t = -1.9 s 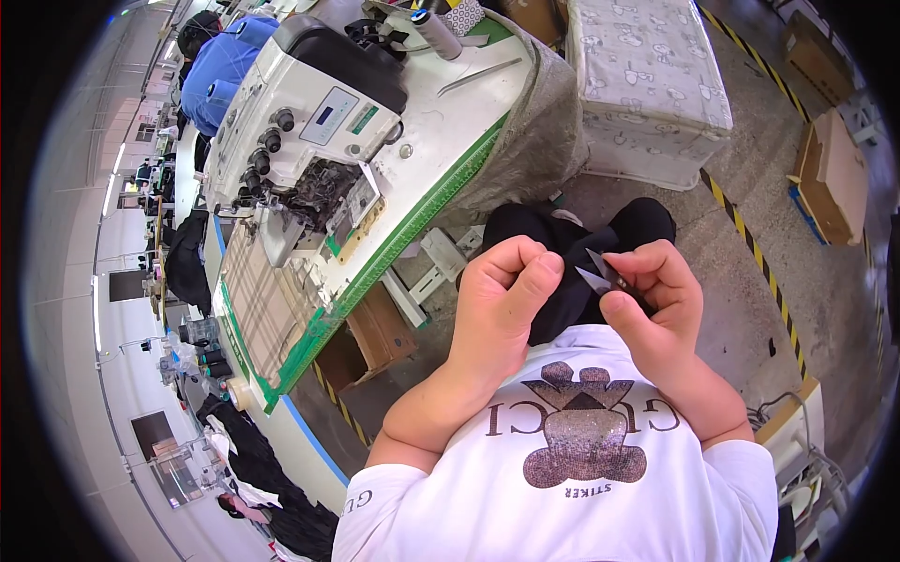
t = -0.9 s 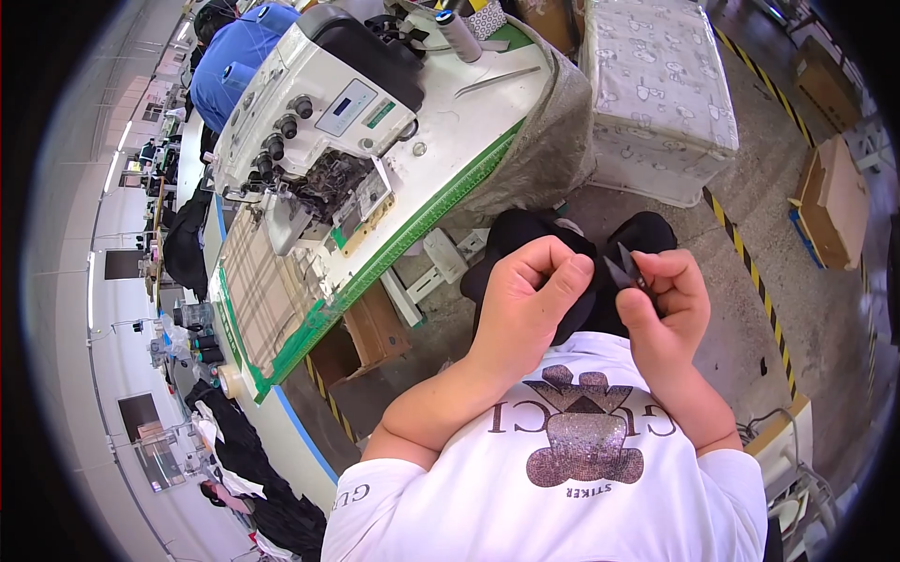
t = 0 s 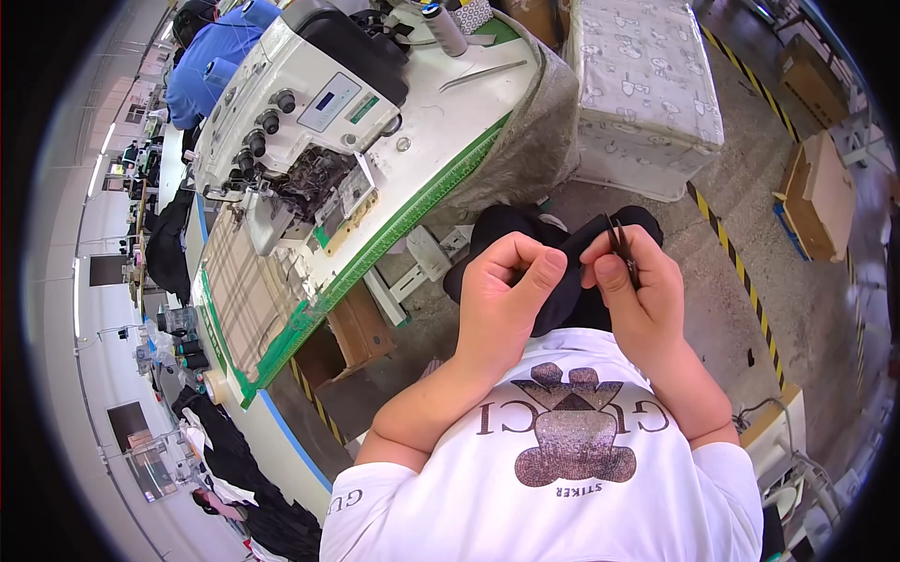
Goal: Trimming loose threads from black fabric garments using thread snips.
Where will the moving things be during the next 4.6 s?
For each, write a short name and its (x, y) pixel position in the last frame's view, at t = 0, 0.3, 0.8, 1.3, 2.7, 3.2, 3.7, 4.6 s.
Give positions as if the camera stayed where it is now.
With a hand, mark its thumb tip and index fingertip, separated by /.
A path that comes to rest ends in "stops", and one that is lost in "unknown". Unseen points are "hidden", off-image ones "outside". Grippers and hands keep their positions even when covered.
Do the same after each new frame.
black thread snips: (626, 257) (615, 255) (654, 231) (611, 257) (605, 279) (612, 266) (629, 254) (706, 217)
left hand: (557, 253)/(554, 269) (564, 262)/(562, 272) (540, 247)/(535, 276) (560, 262)/(560, 262) (548, 256)/(547, 273) (518, 245)/(553, 267) (521, 236)/(561, 267) (530, 278)/(534, 271)
right hand: (590, 258)/(594, 256) (583, 267)/(598, 263) (623, 225)/(622, 229) (587, 265)/(595, 253) (582, 271)/(594, 262) (593, 263)/(603, 255) (611, 247)/(623, 245) (687, 197)/(695, 201)

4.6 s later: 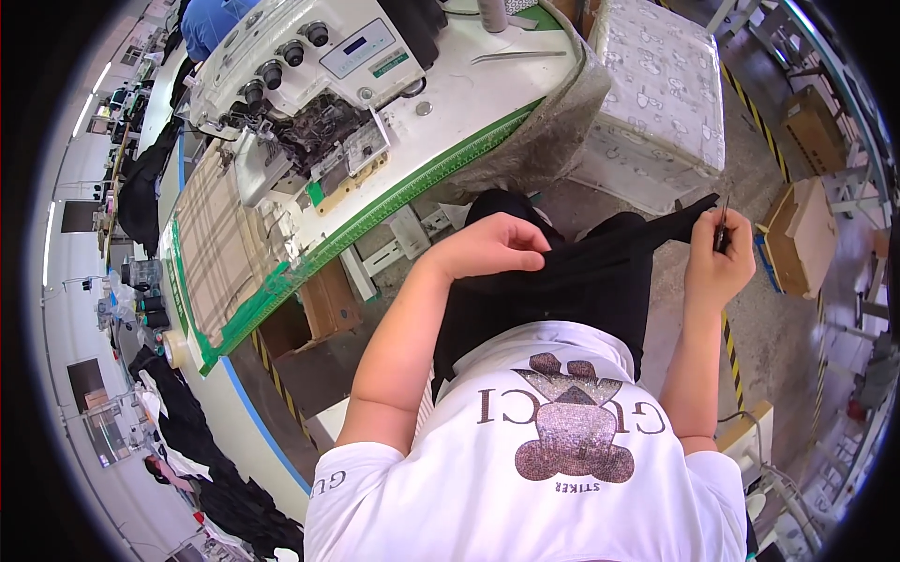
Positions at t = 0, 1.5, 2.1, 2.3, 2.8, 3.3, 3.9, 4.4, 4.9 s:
black thread snips: (721, 233) (732, 212) (728, 219) (725, 216) (714, 203) (694, 196) (739, 216) (738, 230) (735, 236)
black fabric garment: (577, 275) (521, 245) (519, 233) (521, 237) (505, 232) (486, 237) (534, 241) (537, 232) (545, 220)
left hand: (542, 265)/(546, 259) (384, 194)/(425, 183) (336, 162)/(371, 145) (339, 162)/(376, 144) (332, 163)/(371, 144) (339, 177)/(387, 157) (404, 250)/(401, 238) (350, 262)/(364, 239) (402, 216)/(408, 186)
right hand: (707, 213)/(714, 217) (717, 209)/(713, 209) (705, 211)/(714, 209) (704, 209)/(712, 206) (696, 203)/(702, 195) (683, 197)/(677, 186) (724, 205)/(723, 201) (729, 215)/(727, 214) (727, 221)/(725, 222)

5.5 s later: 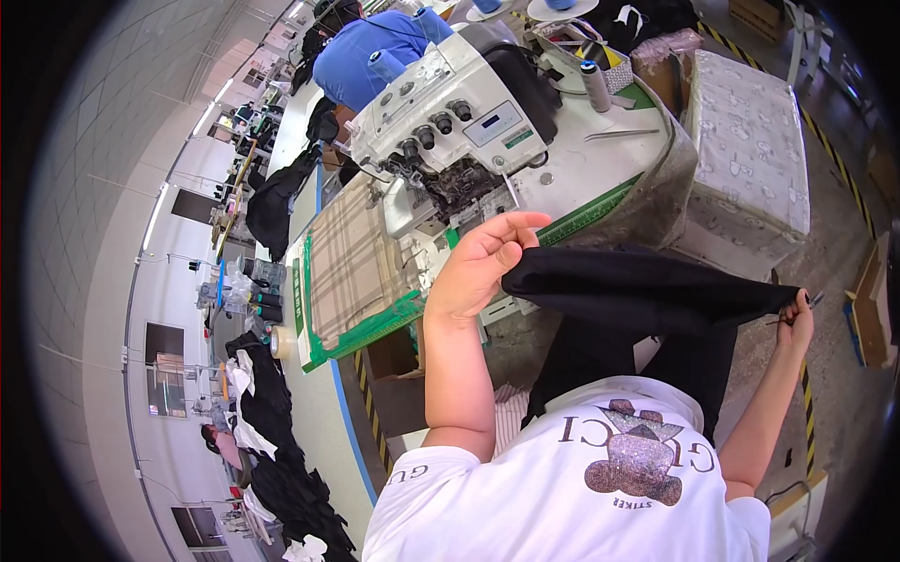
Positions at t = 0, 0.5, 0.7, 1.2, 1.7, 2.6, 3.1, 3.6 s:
black thread snips: (809, 303) (808, 304) (807, 303) (768, 294) (668, 275) (691, 283) (658, 283) (660, 320)
black fabric garment: (633, 288) (635, 291) (635, 291) (634, 289) (588, 283) (594, 263) (604, 281) (612, 276)
left hand: (523, 247)/(545, 223) (523, 244)/(549, 217) (527, 254)/(547, 216) (551, 263)/(554, 217) (540, 281)/(526, 284) (518, 253)/(513, 243) (603, 308)/(613, 315) (602, 277)/(613, 291)
right hand: (803, 289)/(801, 292) (800, 290)/(799, 294) (799, 289)/(798, 293) (788, 291)/(793, 285) (648, 285)/(642, 286) (665, 275)/(672, 264) (629, 285)/(639, 275) (622, 328)/(643, 303)

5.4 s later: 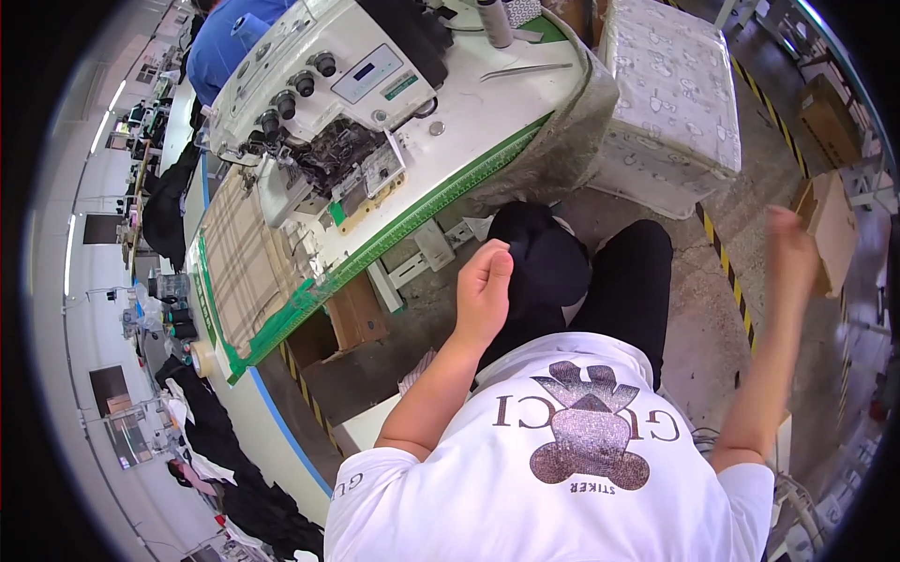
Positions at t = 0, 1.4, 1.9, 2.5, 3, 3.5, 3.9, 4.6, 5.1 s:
black thread snips: hidden (621, 284) (601, 251) (602, 242) (607, 269) (616, 266) (609, 249) (609, 268) (614, 241)
black fabric garment: (541, 260) (567, 257) (558, 247) (556, 245) (564, 268) (566, 250) (570, 247) (569, 246) (577, 248)
left hand: (509, 252)/(510, 268) (550, 240)/(553, 239) (545, 248)/(555, 257) (533, 257)/(544, 248) (555, 248)/(550, 232) (568, 257)/(557, 225) (562, 261)/(547, 234) (565, 253)/(555, 236) (570, 268)/(558, 225)
right hand: (785, 227)/(779, 227) (596, 277)/(592, 272) (566, 266)/(578, 259) (567, 259)/(576, 252) (582, 272)/(576, 258) (587, 274)/(584, 266) (577, 264)/(581, 253) (583, 275)/(586, 271) (588, 246)/(588, 249)

